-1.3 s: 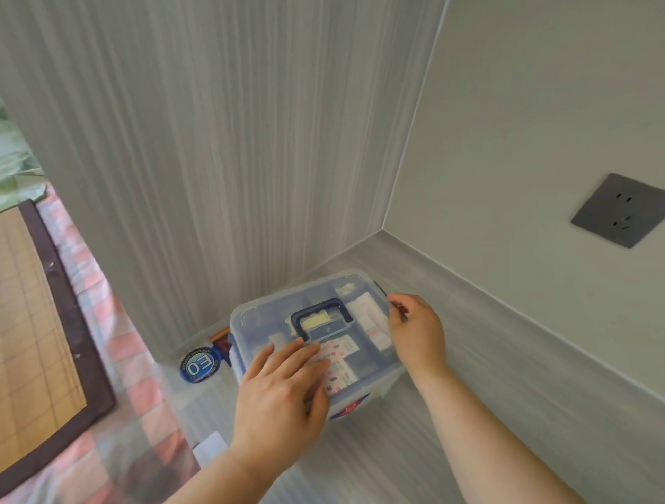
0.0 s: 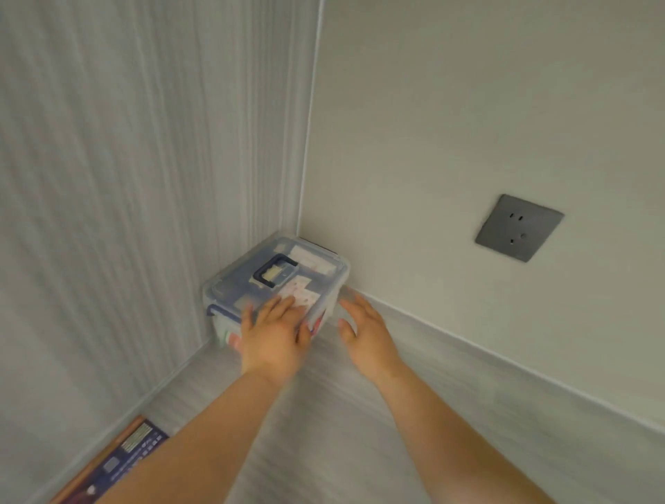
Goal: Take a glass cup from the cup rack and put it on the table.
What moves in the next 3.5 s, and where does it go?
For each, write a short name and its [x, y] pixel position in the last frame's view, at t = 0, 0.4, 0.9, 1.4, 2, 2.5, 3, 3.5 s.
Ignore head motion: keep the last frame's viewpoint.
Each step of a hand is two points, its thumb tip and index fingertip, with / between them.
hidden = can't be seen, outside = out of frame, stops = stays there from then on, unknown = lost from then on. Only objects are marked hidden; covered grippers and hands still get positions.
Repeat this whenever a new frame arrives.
left hand: [301, 315]/[302, 299] outside outside outside outside outside outside outside
right hand: [339, 319]/[339, 294] outside outside outside outside outside outside outside

